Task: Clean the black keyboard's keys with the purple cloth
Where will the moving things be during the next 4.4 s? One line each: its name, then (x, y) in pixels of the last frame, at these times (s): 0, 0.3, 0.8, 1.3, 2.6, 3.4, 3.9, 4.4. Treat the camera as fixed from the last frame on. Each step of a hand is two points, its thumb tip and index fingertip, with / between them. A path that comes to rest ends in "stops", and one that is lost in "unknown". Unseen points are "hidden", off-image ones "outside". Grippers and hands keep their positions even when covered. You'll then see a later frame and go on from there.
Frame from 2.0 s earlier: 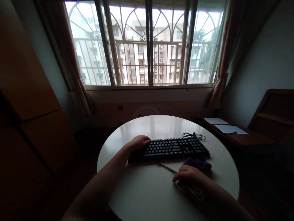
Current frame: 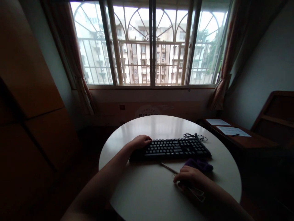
purple cloth: (200, 165) (200, 165) (200, 165) (200, 165) (200, 165) (193, 167) (186, 174) (181, 183)
small cleaning brush: (175, 171) (175, 171) (175, 171) (175, 171) (175, 171) (180, 175) (174, 171) (168, 174)
wire keycap puller: (192, 190) (192, 190) (192, 190) (190, 189) (196, 170) (200, 166) (195, 165) (189, 146)
left hand: (151, 142)/(152, 142) (151, 141)/(152, 142) (150, 141)/(151, 141) (151, 141)/(152, 141) (144, 135)/(145, 135) (172, 170)/(170, 169) (170, 169)/(173, 168) (139, 138)/(135, 142)
right hand: (178, 181)/(174, 183) (178, 181)/(174, 183) (178, 181)/(173, 183) (178, 182)/(174, 183) (187, 170)/(181, 166) (197, 171)/(194, 169) (192, 171)/(190, 173) (182, 149)/(179, 147)

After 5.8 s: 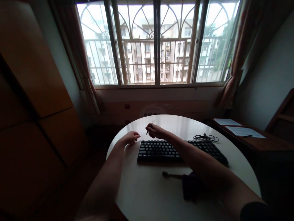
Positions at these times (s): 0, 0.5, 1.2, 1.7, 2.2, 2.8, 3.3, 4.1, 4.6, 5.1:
wire keycap puller: (149, 129) (148, 132) (146, 136) stops
left hand: (141, 137)/(140, 139) (141, 140)/(142, 140) (143, 144)/(142, 143) (143, 144)/(142, 142) (143, 145)/(142, 142) (142, 144)/(142, 142) (147, 138)/(143, 141) (146, 140)/(145, 143) (146, 141)/(145, 142) (144, 142)/(145, 143)
right hand: (145, 128)/(148, 130) (144, 130)/(146, 134) (143, 134)/(145, 137) (143, 135)/(145, 137) (143, 134)/(145, 139) (141, 138)/(143, 139) stops

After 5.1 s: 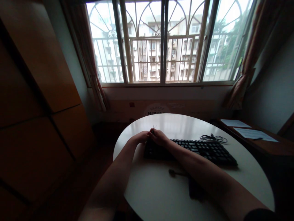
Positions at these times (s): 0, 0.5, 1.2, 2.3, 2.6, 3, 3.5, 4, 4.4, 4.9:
wire keycap puller: (152, 132) (153, 131) (162, 125) (193, 126) (196, 130) (197, 131) (197, 133) stops
black keycap: hidden hidden (154, 136) (167, 134) (170, 135) (171, 137) (171, 140) (168, 136) hidden hidden
left hand: (150, 139)/(150, 140) (152, 139)/(154, 140) (151, 137)/(156, 137) (167, 133)/(168, 132) (169, 136)/(170, 133) (170, 139)/(172, 136) (171, 147)/(170, 139) (169, 141)/(167, 135) (167, 138)/(164, 136) (165, 137)/(167, 139)
right hand: (147, 133)/(149, 134) (150, 131)/(152, 133) (160, 121)/(160, 126) (188, 126)/(189, 127) (191, 131)/(190, 132) (192, 131)/(192, 132) (192, 134)/(191, 134) stops

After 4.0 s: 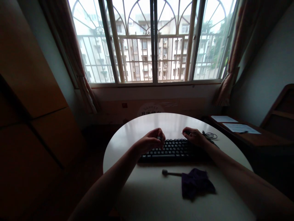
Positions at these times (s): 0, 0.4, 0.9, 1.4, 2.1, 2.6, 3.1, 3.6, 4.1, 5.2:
black keycap: (160, 138) hidden hidden hidden hidden hidden (152, 132) (155, 132) (155, 130) (140, 131)
left hand: (161, 142)/(159, 137) (160, 139)/(157, 137) (158, 138)/(160, 140) (157, 136)/(159, 136) (151, 133)/(153, 134) (152, 133)/(150, 131) (155, 133)/(154, 129) (158, 135)/(155, 132) (155, 132)/(156, 129) (142, 134)/(142, 132)

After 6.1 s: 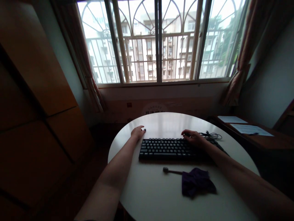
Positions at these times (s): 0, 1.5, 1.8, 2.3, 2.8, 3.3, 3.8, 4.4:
black keyboard: (180, 150) (183, 170) stops
wire keycap puller: (188, 135) (195, 145) (194, 139) (167, 147) (203, 134) (217, 138) (177, 128) (152, 142)
left hand: (145, 131)/(144, 127) (150, 156)/(150, 154) (150, 138)/(149, 139) (145, 131)/(146, 126) (146, 131)/(147, 128) (144, 131)/(144, 124) (139, 129)/(140, 125) (147, 142)/(146, 143)
right hand: (184, 136)/(182, 136) (193, 149)/(190, 152) (191, 143)/(189, 144) (169, 149)/(164, 147) (197, 134)/(194, 134) (213, 140)/(211, 140) (178, 124)/(176, 127) (148, 143)/(149, 144)

